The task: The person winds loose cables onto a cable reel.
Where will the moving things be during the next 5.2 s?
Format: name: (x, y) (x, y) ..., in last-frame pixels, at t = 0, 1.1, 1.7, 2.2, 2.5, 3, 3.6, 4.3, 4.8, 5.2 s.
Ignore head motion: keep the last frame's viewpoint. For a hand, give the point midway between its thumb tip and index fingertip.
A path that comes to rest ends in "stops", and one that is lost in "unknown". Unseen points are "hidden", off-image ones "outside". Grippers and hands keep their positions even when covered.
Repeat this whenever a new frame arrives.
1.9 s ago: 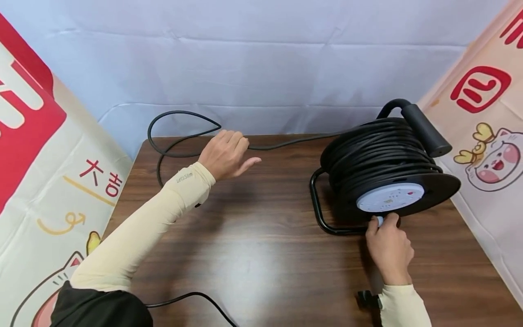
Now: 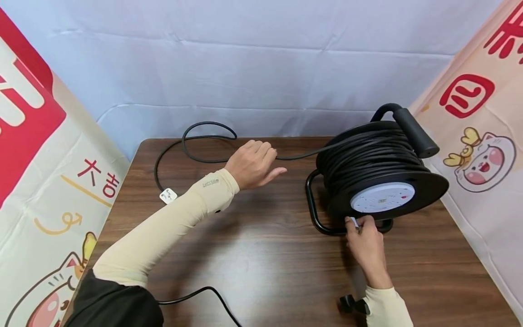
black cable with white plug: (222, 160) (237, 148) (237, 150) (238, 154) (238, 155) (238, 155) (237, 152) (237, 154) (230, 155) (224, 155)
left hand: (283, 163) (264, 154) (259, 157) (256, 161) (255, 162) (254, 161) (251, 158) (250, 159) (243, 159) (237, 159)
right hand: (357, 220) (344, 215) (343, 210) (348, 204) (350, 202) (356, 199) (368, 193) (384, 187) (402, 183) (418, 181)

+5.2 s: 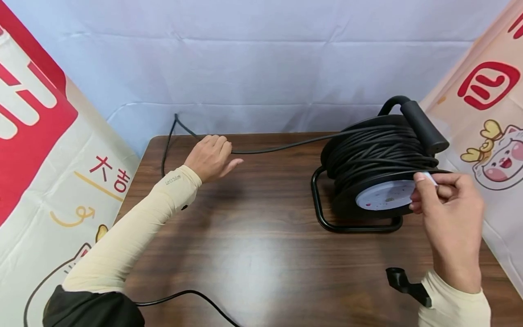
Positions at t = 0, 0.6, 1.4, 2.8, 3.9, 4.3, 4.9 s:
right hand: (426, 178) (442, 179) (456, 185) (439, 206) (408, 217) (403, 218) (394, 220)

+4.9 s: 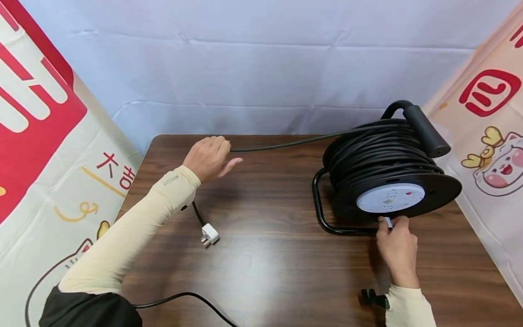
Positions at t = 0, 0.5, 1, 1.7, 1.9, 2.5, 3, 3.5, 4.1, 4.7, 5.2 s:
black cable with white plug: (231, 151) (231, 147) (234, 148) (233, 149) (236, 148) (240, 150) (250, 152) (258, 152) (255, 151) (265, 152) (275, 152)
left hand: (238, 155) (238, 153) (242, 154) (241, 155) (243, 154) (248, 154) (258, 156) (263, 158) (260, 158) (268, 158) (277, 160)
right hand: (394, 222) (390, 223) (380, 223) (374, 223) (371, 223) (360, 222) (351, 219) (346, 216) (346, 209) (351, 202) (357, 198)

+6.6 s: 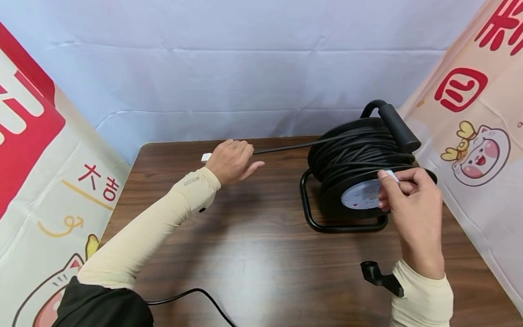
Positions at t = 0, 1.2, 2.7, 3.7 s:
black cable with white plug: (261, 152) (274, 159) (302, 166) (323, 168)
left hand: (261, 159) (277, 168) (325, 174) (342, 164)
right hand: (389, 176) (422, 178) (429, 197) (416, 207)

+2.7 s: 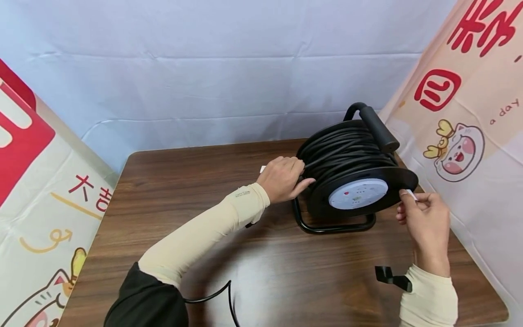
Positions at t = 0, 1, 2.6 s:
black cable reel: (352, 170) (355, 171) (345, 180)
black cable with white plug: (288, 169) (307, 170) (298, 184)
left hand: (312, 177) (327, 166) (224, 136)
right hand: (411, 194) (400, 204) (334, 110)

